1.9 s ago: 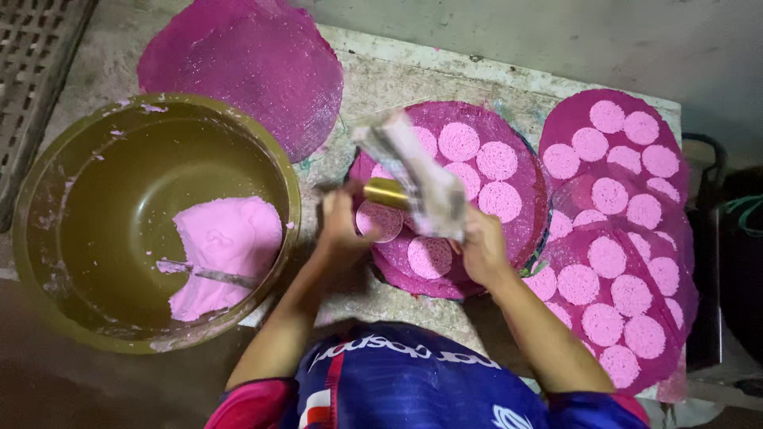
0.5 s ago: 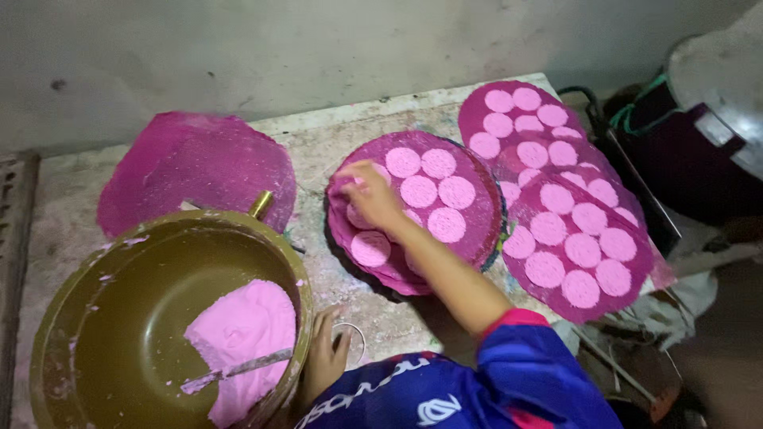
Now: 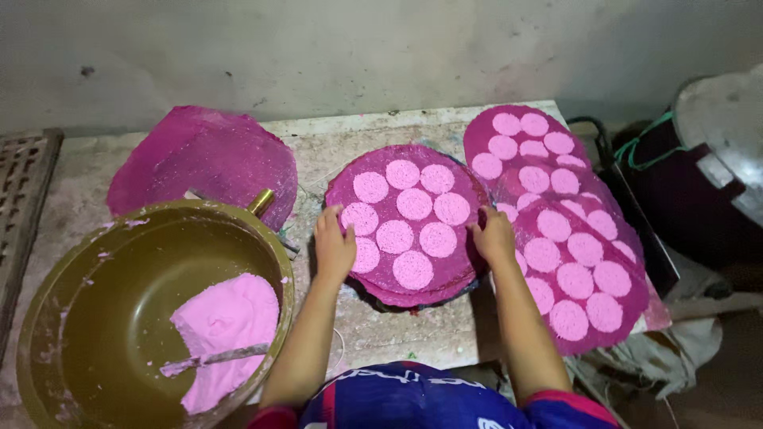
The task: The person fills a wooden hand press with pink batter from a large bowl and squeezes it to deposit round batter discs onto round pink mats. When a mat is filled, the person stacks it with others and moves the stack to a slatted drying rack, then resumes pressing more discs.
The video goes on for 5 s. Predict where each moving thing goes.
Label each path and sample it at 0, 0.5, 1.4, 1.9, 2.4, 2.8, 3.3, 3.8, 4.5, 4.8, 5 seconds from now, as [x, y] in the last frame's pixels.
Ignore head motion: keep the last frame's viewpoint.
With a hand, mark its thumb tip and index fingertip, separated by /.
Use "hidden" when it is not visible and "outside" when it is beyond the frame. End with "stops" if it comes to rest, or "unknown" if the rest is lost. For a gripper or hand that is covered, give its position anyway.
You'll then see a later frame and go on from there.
pink mat with batter discs: [405, 223] [399, 221] [392, 219] [463, 248] [566, 263] [558, 166] [516, 142] [490, 151] stops
dark red round mat: hidden hidden hidden [394, 264] [394, 264] [394, 264] [394, 264] [394, 264] [400, 263] [405, 260] [414, 246]
left hand: [350, 220]/[337, 199] [336, 192]/[324, 175] [333, 174]/[324, 175] [406, 188]/[401, 183] [501, 199]/[497, 197] [485, 134]/[481, 133] [451, 120]/[448, 122] [426, 128]/[421, 126] [322, 228]/[298, 217] [322, 280]/[309, 276] [337, 275]/[336, 268]
right hand: [467, 220]/[480, 202] [466, 213]/[475, 207] [461, 198]/[466, 194] [543, 244]/[541, 243] [668, 264]/[665, 261] [638, 140]/[641, 137] [568, 110]/[572, 107] [545, 132]/[547, 128] [481, 262]/[485, 245] [484, 252]/[500, 228] [496, 224]/[495, 218]

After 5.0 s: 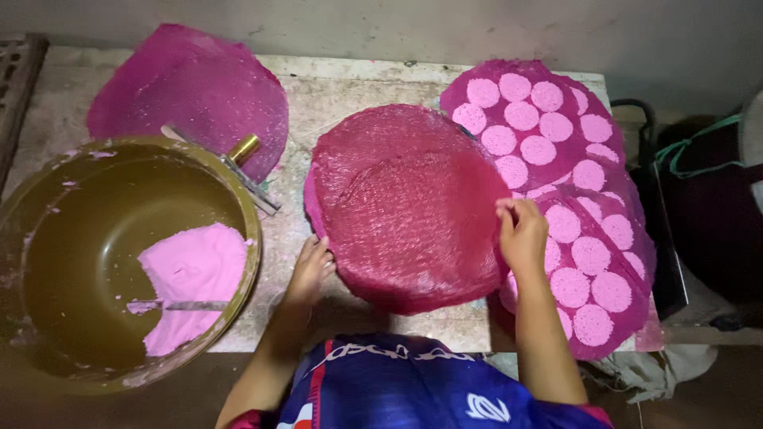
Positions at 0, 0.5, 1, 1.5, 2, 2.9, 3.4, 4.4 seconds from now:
wooden hand press with brass nozzle: [230, 164] [230, 164] [230, 164] [230, 164] [230, 164] [230, 164] [250, 137] outside
small white ring mold: [294, 311] [294, 311] [294, 311] [294, 311] [295, 308] [339, 262] [328, 264] [305, 269]
dark red round mat: [409, 217] [393, 189] [364, 198] [367, 209] [388, 213] stops
left hand: [325, 234]/[327, 225] [350, 223]/[347, 210] [316, 231]/[314, 214] [319, 244]/[312, 222] [302, 292]/[295, 267] [332, 264]/[326, 248] [186, 319]/[186, 292] [185, 383]/[222, 374]
right hand: [500, 209]/[501, 202] [468, 167]/[494, 146] [444, 220]/[463, 200] [445, 236]/[443, 221] [511, 246]/[530, 230] [394, 218]/[391, 206] [273, 173]/[275, 158] [205, 428]/[250, 389]

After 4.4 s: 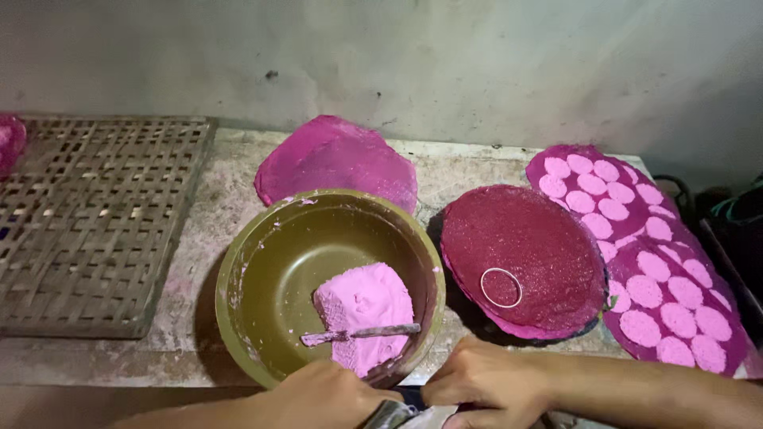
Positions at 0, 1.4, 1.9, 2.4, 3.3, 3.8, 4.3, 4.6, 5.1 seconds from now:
wooden hand press with brass nozzle: [403, 416] [267, 305] [270, 304] [295, 301] [291, 260] [307, 258] [329, 305] [309, 288] [329, 296]
flat batter spatula stick: [364, 332] [351, 317] [371, 353] [377, 299] [337, 286] [354, 295] [358, 328] [368, 308] [379, 311]
left hand: [365, 416]/[395, 408] [301, 314]/[279, 290] [304, 310]/[284, 285] [332, 303]/[310, 259] [313, 275]/[276, 238] [321, 265]/[276, 221] [355, 318]/[351, 279] [328, 307]/[331, 287] [347, 312]/[347, 291]
right hand: outside/[463, 404] [370, 301]/[374, 302] [399, 376]/[405, 358] [426, 294]/[416, 296] [368, 310]/[354, 282] [382, 310]/[372, 289] [392, 330]/[383, 313] [444, 320]/[425, 301] [422, 336]/[411, 312]

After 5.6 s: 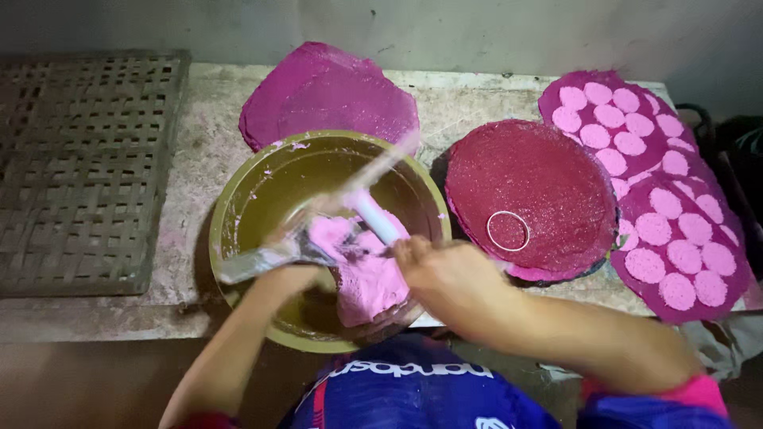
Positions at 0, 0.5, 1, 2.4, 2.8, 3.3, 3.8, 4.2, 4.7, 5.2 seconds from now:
wooden hand press with brass nozzle: [315, 235] [301, 195] [288, 177] [410, 249] [440, 287] [521, 269] [570, 229] [651, 231] [554, 263] [547, 232]
small white ring mold: [508, 231] [508, 231] [508, 231] [508, 231] [508, 231] [508, 231] [462, 237] [465, 248] [530, 231] [530, 231]
flat batter spatula stick: [379, 253] [352, 243] [373, 238] hidden hidden hidden [364, 282] stops
left hand: [335, 237]/[338, 213] [321, 201]/[290, 147] [305, 204]/[304, 196] [355, 307]/[380, 296] [438, 303]/[441, 269] [501, 284]/[497, 261] [457, 234]/[443, 209] [444, 236]/[437, 234] [492, 189]/[532, 166] [457, 190]/[467, 180]
right hand: [425, 274]/[416, 257] [378, 263]/[369, 239] [406, 250]/[394, 226] [485, 222]/[441, 164] [540, 326]/[525, 302] [610, 299]/[594, 217] [585, 313]/[567, 262] [645, 303]/[601, 261] [628, 275]/[568, 305] [600, 234]/[593, 282]

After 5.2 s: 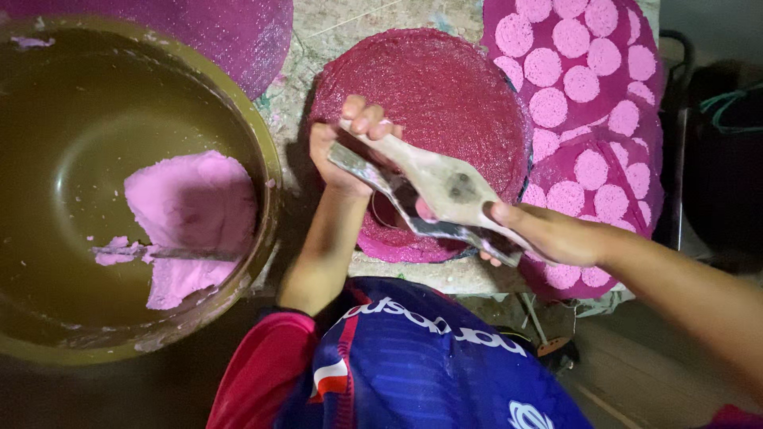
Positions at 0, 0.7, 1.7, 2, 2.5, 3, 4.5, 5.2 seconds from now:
wooden hand press with brass nozzle: [435, 197] [426, 173] [418, 164] [441, 148] [564, 180] [566, 184] [397, 161] [395, 157]
small white ring mold: [389, 210] [389, 210] [389, 210] [389, 210] [398, 198] [378, 198] stops
left hand: [332, 129]/[344, 118] [337, 101]/[350, 106] [325, 90]/[349, 94] [356, 130]/[371, 109] [394, 217]/[383, 143] [347, 185]/[338, 147] [295, 106]/[321, 122] [291, 99]/[317, 115]
right hand: [494, 208]/[480, 253] [470, 201]/[475, 223] [462, 190]/[463, 201] [492, 213]/[459, 199] [580, 252]/[536, 197] [582, 256]/[538, 205] [435, 174]/[458, 194] [430, 165]/[452, 184]

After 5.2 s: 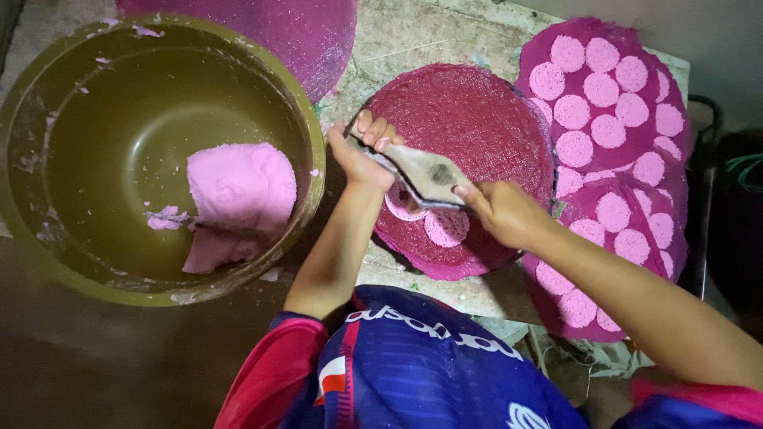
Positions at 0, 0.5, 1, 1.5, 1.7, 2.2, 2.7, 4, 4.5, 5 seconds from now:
wooden hand press with brass nozzle: [423, 176] [407, 160] [513, 174] [555, 181] [501, 183] [427, 275] [273, 272] [132, 199] [143, 182] [214, 193]
small white ring mold: [405, 200] [405, 200] [408, 195] [402, 139] stops
flat batter spatula stick: [203, 223] [203, 223] [203, 223] [203, 223] [203, 223] [203, 223] [203, 223] [292, 210] [272, 214] [229, 190]
left hand: [338, 113]/[358, 130] [321, 95]/[347, 109] [403, 231]/[401, 163] [419, 174]/[402, 84] [446, 219]/[462, 158] [410, 292]/[414, 273] [255, 257]/[266, 247] [167, 195]/[136, 166] [174, 192]/[106, 144] [231, 196]/[214, 153]
right hand: [455, 187]/[474, 209] [444, 181]/[450, 179] [547, 239]/[497, 223] [556, 248]/[521, 244] [517, 251]/[513, 242] [471, 251]/[462, 243] unknown

